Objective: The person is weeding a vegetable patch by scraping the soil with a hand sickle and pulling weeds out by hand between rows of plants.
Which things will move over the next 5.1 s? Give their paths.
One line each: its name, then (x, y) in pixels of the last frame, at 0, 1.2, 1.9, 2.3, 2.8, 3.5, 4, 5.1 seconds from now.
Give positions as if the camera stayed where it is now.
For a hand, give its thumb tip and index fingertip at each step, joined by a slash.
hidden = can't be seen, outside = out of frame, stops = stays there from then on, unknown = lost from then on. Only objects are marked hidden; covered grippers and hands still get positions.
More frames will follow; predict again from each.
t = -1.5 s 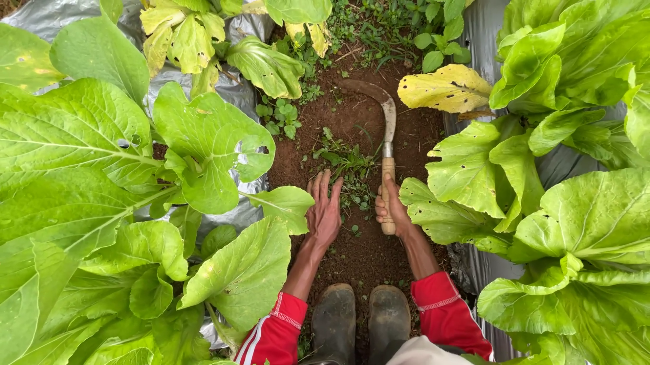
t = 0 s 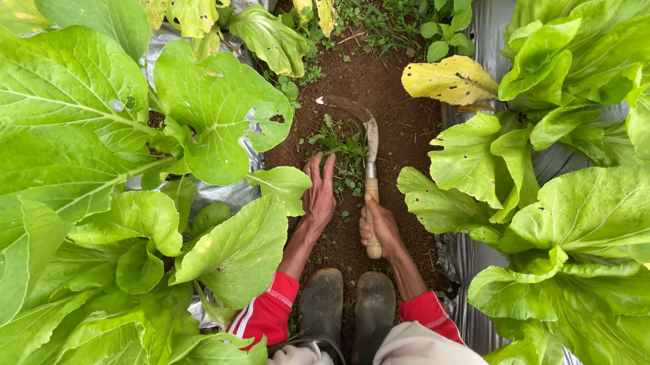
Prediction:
hand sickle with wooden handle: (371, 166) (401, 173) (409, 169) (397, 141) (401, 115) (402, 107) (407, 98) (411, 101)
small pile of green weeds: (343, 152) (370, 142) (358, 130) (371, 128) (350, 120) stops
left hand: (325, 184)/(332, 156) (363, 171)/(371, 146) (358, 154)/(368, 140) (358, 145)/(345, 128) (339, 158)/(343, 139) (348, 149)/(347, 124) (344, 151)/(344, 127) (338, 162)/(343, 135)
right hand: (370, 195)/(366, 216) (391, 201)/(384, 220) (394, 202)/(386, 222) (388, 167)/(375, 183) (385, 136)/(369, 151) (384, 131)/(370, 147) (388, 119)/(375, 135) (394, 125)/(381, 142)

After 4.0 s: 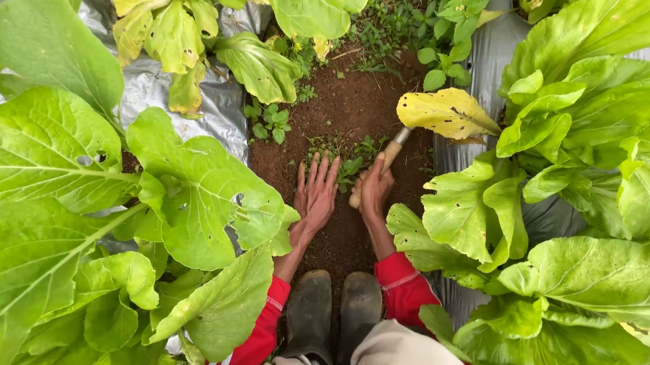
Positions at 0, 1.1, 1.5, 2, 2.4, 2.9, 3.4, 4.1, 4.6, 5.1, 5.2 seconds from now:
hand sickle with wooden handle: (403, 134) (406, 136) (396, 135) (408, 135) (389, 137) (390, 149) (361, 165) (367, 166) (391, 120) (387, 112) (376, 106)
left hand: (336, 181)/(337, 158) (330, 189)/(335, 163) (330, 190)/(336, 164) (331, 189)/(337, 163) (331, 190)/(336, 165) (330, 189)/(336, 164) (316, 187)/(327, 164) stops
right hand: (383, 154)/(368, 168) (388, 158)/(374, 174) (384, 158)/(370, 175) (392, 158)/(377, 173) (381, 160)/(369, 180) (376, 173)/(362, 188) (355, 193)/(343, 211) (358, 192)/(342, 208) (374, 142)/(358, 156) (373, 133)/(357, 147) (366, 131)/(352, 147)

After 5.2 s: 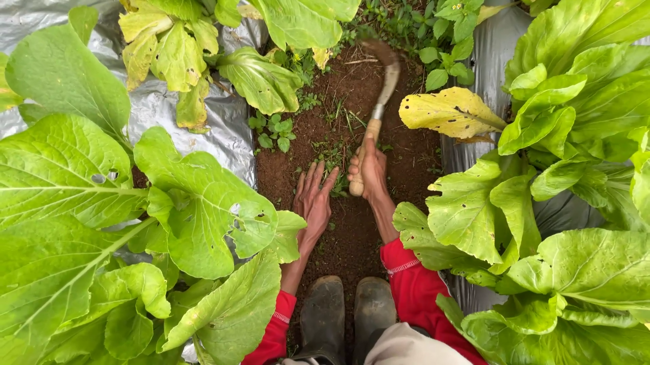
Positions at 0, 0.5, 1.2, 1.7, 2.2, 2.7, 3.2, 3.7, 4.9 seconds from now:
hand sickle with wooden handle: (379, 109) (384, 109) (389, 99) (392, 110) (392, 109) (388, 125) (399, 117) (379, 107) (393, 127)
left hand: (325, 192)/(336, 170) (323, 188)/(335, 168) (325, 191)/(337, 169) (327, 190)/(337, 167) (329, 189)/(339, 166) (324, 192)/(338, 171) (326, 195)/(330, 178) (332, 195)/(325, 177) (330, 197)/(323, 181)
right hand: (370, 134)/(357, 151) (369, 133)/(356, 146) (376, 125)/(365, 143) (383, 137)/(371, 155) (384, 133)/(369, 150) (391, 149)/(376, 171) (390, 139)/(377, 143) (382, 137)/(379, 128) (389, 156)/(389, 145)

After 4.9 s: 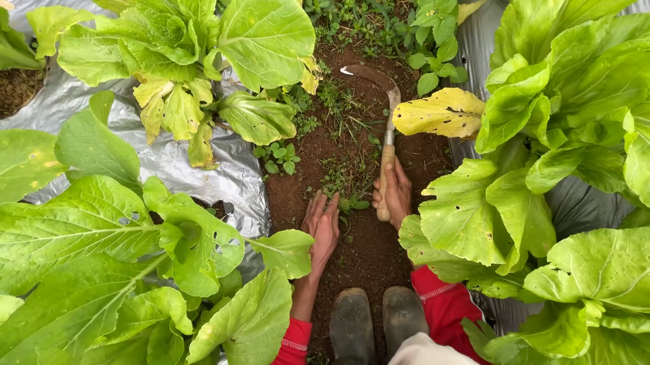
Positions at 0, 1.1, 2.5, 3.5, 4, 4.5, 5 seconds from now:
hand sickle with wooden handle: (390, 136) (378, 169) (359, 153) (363, 165) (375, 156) (366, 192) (375, 188)
small pile of green weeds: (346, 186) (346, 186) (346, 186) (346, 186) (346, 186) (336, 175) (335, 185)
left hand: (341, 210)/(333, 195) (337, 210)/(334, 194) (332, 210)/(333, 194) (305, 213)/(312, 191) (328, 213)/(329, 193) (330, 212)/(335, 196) (334, 228)/(333, 207)
right hand: (389, 164)/(391, 153) (378, 199)/(382, 190) (353, 182)/(348, 189) (354, 197)/(358, 208) (362, 186)/(365, 196) (363, 236)/(369, 242) (361, 228)/(365, 233)

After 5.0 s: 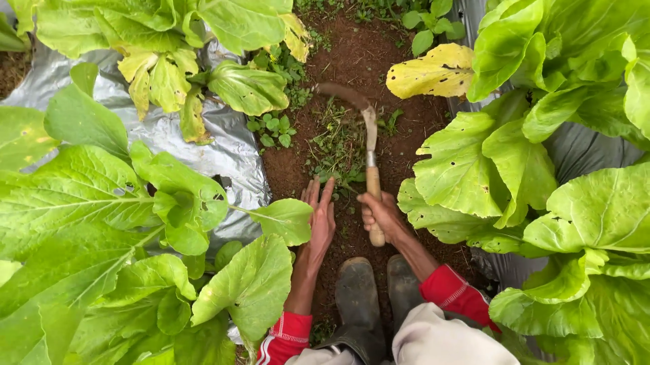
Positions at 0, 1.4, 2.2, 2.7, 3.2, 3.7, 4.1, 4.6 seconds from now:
hand sickle with wooden handle: (372, 156) (350, 167) (355, 143) (360, 147) (348, 155) (348, 141) (353, 147) (347, 130)
left hand: (332, 200)/(331, 179) (329, 192)/(326, 172) (331, 217)/(321, 191) stops
right hand: (359, 198)/(364, 203) (357, 213)/(362, 214) (350, 189)/(355, 191) (352, 193)/(358, 193) (354, 200)/(357, 199) (349, 187)/(352, 187) (355, 193)/(358, 192) (348, 179)/(350, 180)

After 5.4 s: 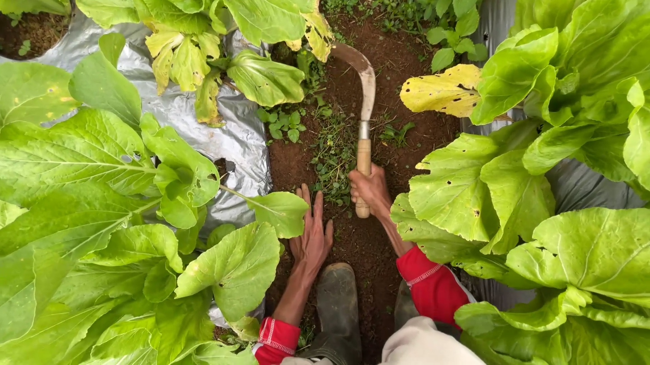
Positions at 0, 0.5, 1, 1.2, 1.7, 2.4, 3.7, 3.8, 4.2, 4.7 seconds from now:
hand sickle with wooden handle: (365, 128) (354, 148) (352, 138) (356, 166) (355, 165) (359, 152) (351, 170) (360, 170) (353, 171) (366, 174)
small curled pale yellow leaf: hidden (304, 88) (304, 88) (310, 103) (364, 78) stops
right hand: (350, 174)/(351, 174) (351, 194)/(352, 194) (344, 185)/(347, 188) (354, 209)/(358, 211) (355, 211)/(359, 212) (352, 197)/(355, 198) (355, 215)/(358, 217) (355, 216)/(360, 217) (352, 217)/(356, 218) (362, 219)/(367, 220)

